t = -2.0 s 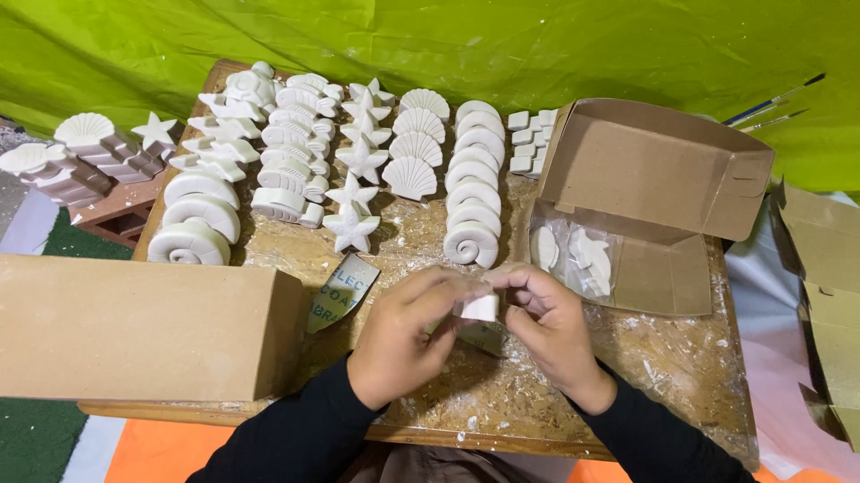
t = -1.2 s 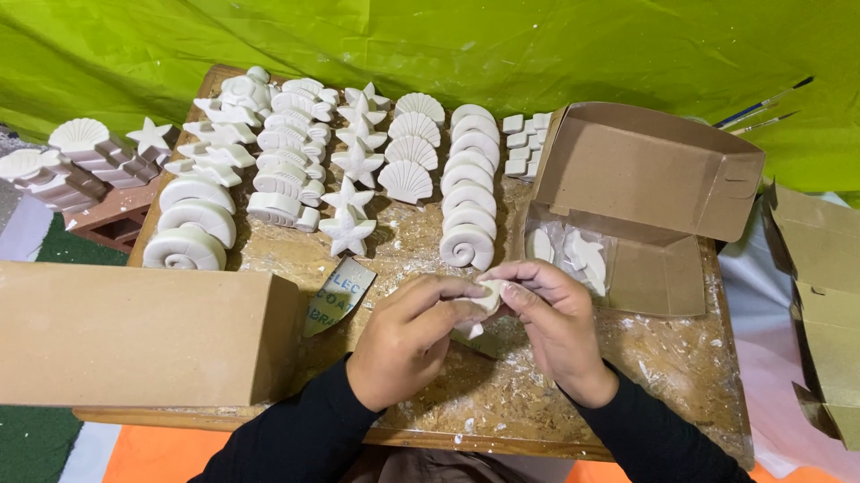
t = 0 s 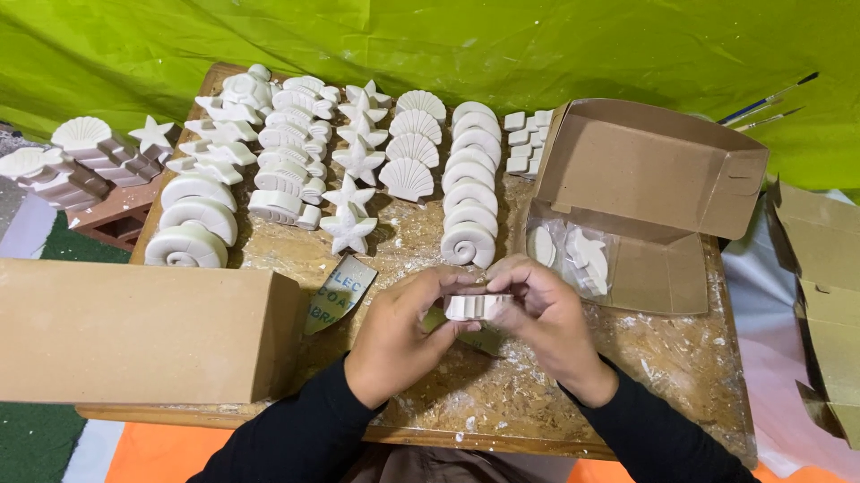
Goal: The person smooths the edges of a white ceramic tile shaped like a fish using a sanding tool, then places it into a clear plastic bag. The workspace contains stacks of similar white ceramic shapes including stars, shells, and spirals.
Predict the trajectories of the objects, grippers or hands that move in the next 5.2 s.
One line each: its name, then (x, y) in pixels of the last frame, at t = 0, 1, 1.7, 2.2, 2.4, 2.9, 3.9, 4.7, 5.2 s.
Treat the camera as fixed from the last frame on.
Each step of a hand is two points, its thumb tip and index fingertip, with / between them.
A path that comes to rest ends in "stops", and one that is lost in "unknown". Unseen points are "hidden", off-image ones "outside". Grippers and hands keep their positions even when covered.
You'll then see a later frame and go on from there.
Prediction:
white ceramic seahorse-like fish tile: (478, 307) (479, 310) (475, 305) (480, 307) (481, 308) (484, 299) (485, 324) (486, 318) (486, 291)
left hand: (470, 325)/(470, 275) (481, 331)/(483, 297) (468, 322)/(471, 292) (483, 327)/(473, 303) (478, 326)/(474, 305) (463, 324)/(472, 299) (477, 335)/(478, 303) (483, 331)/(485, 278) (487, 305)/(475, 274)
right hand: (490, 308)/(491, 289) (505, 316)/(501, 308) (491, 308)/(491, 310) (496, 305)/(501, 309) (498, 306)/(501, 301) (515, 281)/(502, 265) (506, 342)/(520, 315) (498, 308)/(473, 300) (513, 294)/(497, 281)

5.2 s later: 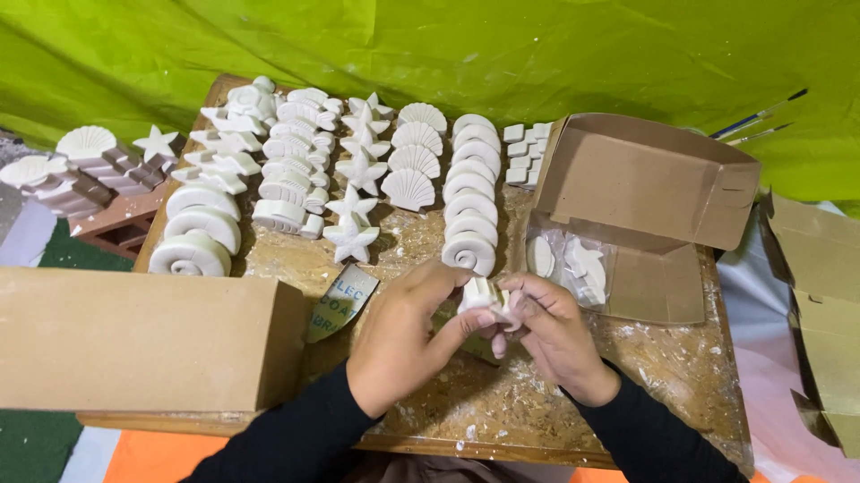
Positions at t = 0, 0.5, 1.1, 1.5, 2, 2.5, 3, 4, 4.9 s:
white ceramic seahorse-like fish tile: (488, 301) (478, 282) (440, 273) (394, 313) (410, 325) (427, 314) (430, 327) (452, 367) (477, 327)
clear plastic bag: hidden hidden hidden hidden hidden outside outside (510, 346) (483, 267)
left hand: (489, 314)/(477, 284) (478, 286)/(469, 270) (428, 255)/(441, 248) (382, 270)/(407, 273) (406, 287)/(425, 291) (426, 283)/(444, 291) (435, 296)/(452, 305) (481, 340)/(503, 335) (498, 342)/(490, 263)
right hand: (513, 304)/(498, 290) (502, 305)/(511, 286) (554, 279)/(545, 270) outside outside outside outside (495, 313)/(498, 320) (482, 363)/(472, 301)

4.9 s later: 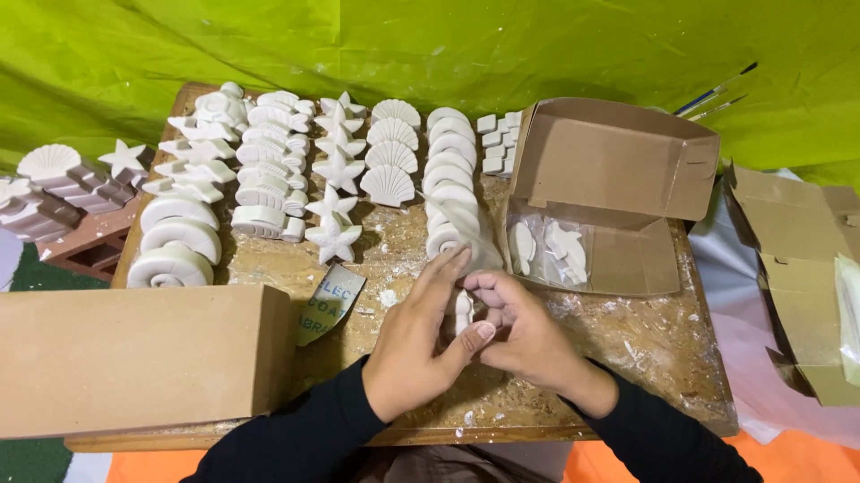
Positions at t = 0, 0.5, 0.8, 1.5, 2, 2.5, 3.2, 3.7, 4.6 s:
white ceramic seahorse-like fish tile: (465, 314) (507, 319) (539, 349) (566, 268) (591, 274) (572, 321) (531, 273) (515, 235) (498, 300)
clear plastic bag: (466, 255) (453, 281) (428, 290) (469, 320) (492, 316) (497, 343) (473, 335) (471, 355) (467, 355)
left hand: (486, 324)/(472, 249) (459, 298)/(458, 276) (420, 286)/(389, 294) (455, 305)/(427, 248) (465, 302)/(448, 265) (443, 287)/(433, 249) (441, 291)/(452, 280) (461, 293)/(468, 293) (468, 294)/(462, 293)
right hand: (473, 350)/(459, 290) (510, 335)/(496, 281) (518, 330)/(518, 328) (516, 294)/(539, 273) (554, 307)/(561, 283) (527, 359)/(543, 324) (535, 283)/(517, 222) (512, 250)/(513, 205) (497, 312)/(491, 273)

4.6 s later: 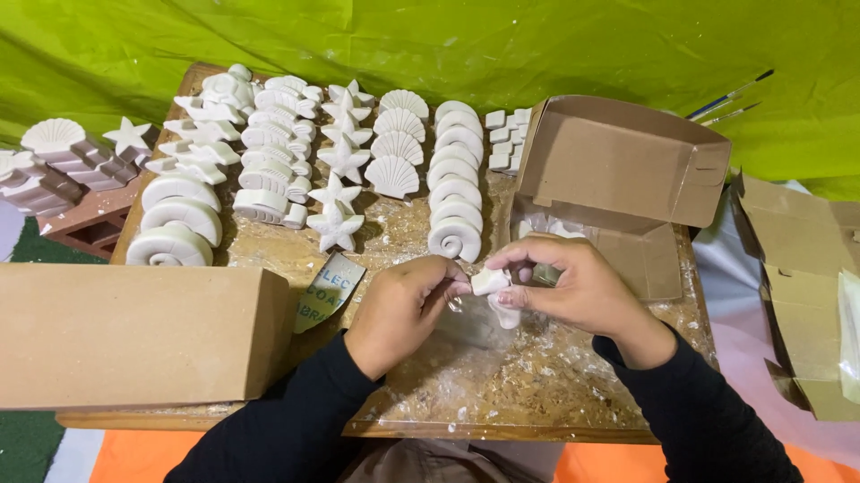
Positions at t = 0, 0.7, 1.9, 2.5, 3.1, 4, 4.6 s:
white ceramic seahorse-like fish tile: (497, 293) (500, 323) (490, 332) (523, 337) (504, 336) (486, 307) (476, 291)
clear plastic bag: (464, 346) (459, 366) (472, 366) (501, 388) (492, 350) (501, 310) (547, 272)
left hand: (468, 285)/(461, 284) (483, 296)/(480, 296) (471, 279)/(470, 288) (499, 300)/(497, 273) (489, 301)/(482, 296) (493, 286)/(485, 294) (443, 303)/(431, 254)
right hand: (496, 304)/(492, 264) (500, 324)/(498, 289) (502, 336)/(506, 319) (528, 331)/(535, 328) (518, 332)/(523, 331) (461, 377)/(462, 322) (507, 301)/(516, 275)

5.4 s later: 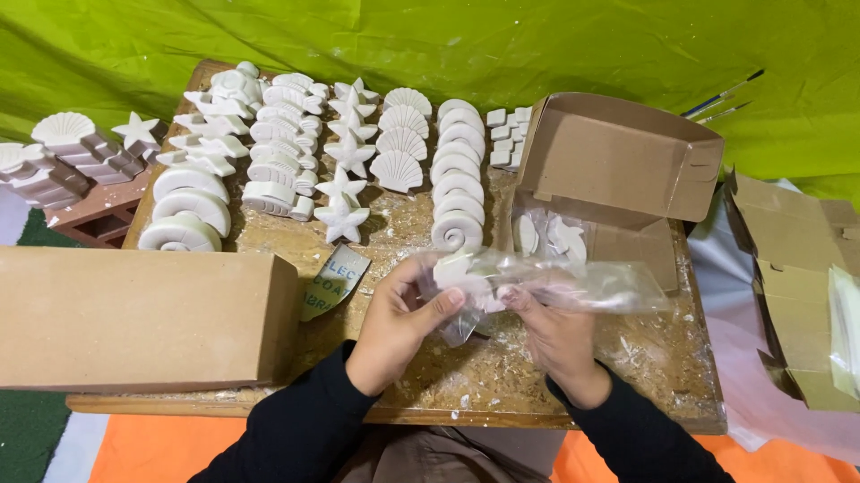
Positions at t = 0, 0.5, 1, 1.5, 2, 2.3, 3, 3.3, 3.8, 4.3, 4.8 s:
white ceramic seahorse-like fish tile: (469, 282) (481, 285) (477, 279) (432, 285) (445, 314) (443, 312) (448, 318) (446, 315) (458, 304) (467, 282) (458, 291)
clear plastic bag: (537, 286) (517, 268) (538, 227) (497, 250) (499, 295) (496, 303) stops
left hand: (465, 289)/(457, 258) (485, 323)/(486, 315) (463, 287)/(459, 268) (406, 255)/(414, 261) (428, 276)/(426, 279) (429, 274)/(424, 280) (444, 277)/(436, 282) (433, 271)/(429, 279) (419, 265)/(417, 272) (446, 281)/(441, 266) (465, 303)/(451, 261)
right hand: (505, 290)/(512, 295) (512, 330)/(500, 256) (484, 282)/(501, 267) (600, 269)/(581, 247) (533, 278)/(498, 279) (535, 299)/(496, 292) (463, 316)/(464, 285) (459, 311)/(468, 289) (473, 321)/(480, 290) (467, 298)/(496, 281) (486, 317)/(498, 285)

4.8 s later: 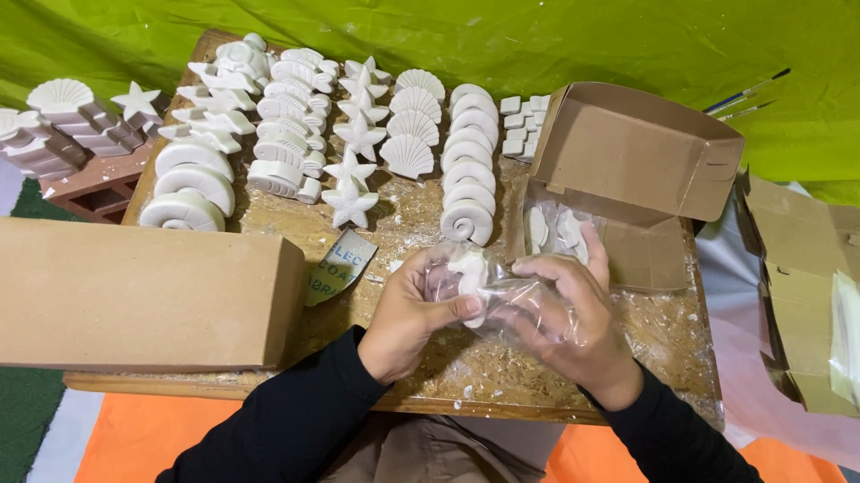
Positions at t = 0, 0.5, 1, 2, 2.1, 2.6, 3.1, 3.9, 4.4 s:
white ceramic seahorse-like fish tile: (472, 284) (465, 280) (456, 279) (486, 277) (493, 272) (482, 278) (485, 288) (478, 296) (485, 302)
left hand: (478, 297)/(464, 253) (468, 301)/(458, 252) (460, 282)/(445, 266) (476, 285)/(492, 259) (483, 302)/(489, 260) (487, 309)/(483, 247) (483, 320)/(491, 270) (458, 285)/(445, 276) (464, 296)/(448, 301)
right hand: (501, 312)/(515, 280) (580, 323)/(487, 314) (558, 322)/(514, 293) (496, 318)/(513, 296) (503, 316)/(512, 303) (519, 340)/(496, 323) (525, 366)/(503, 328) (499, 341)/(505, 302) (483, 357)/(513, 321)

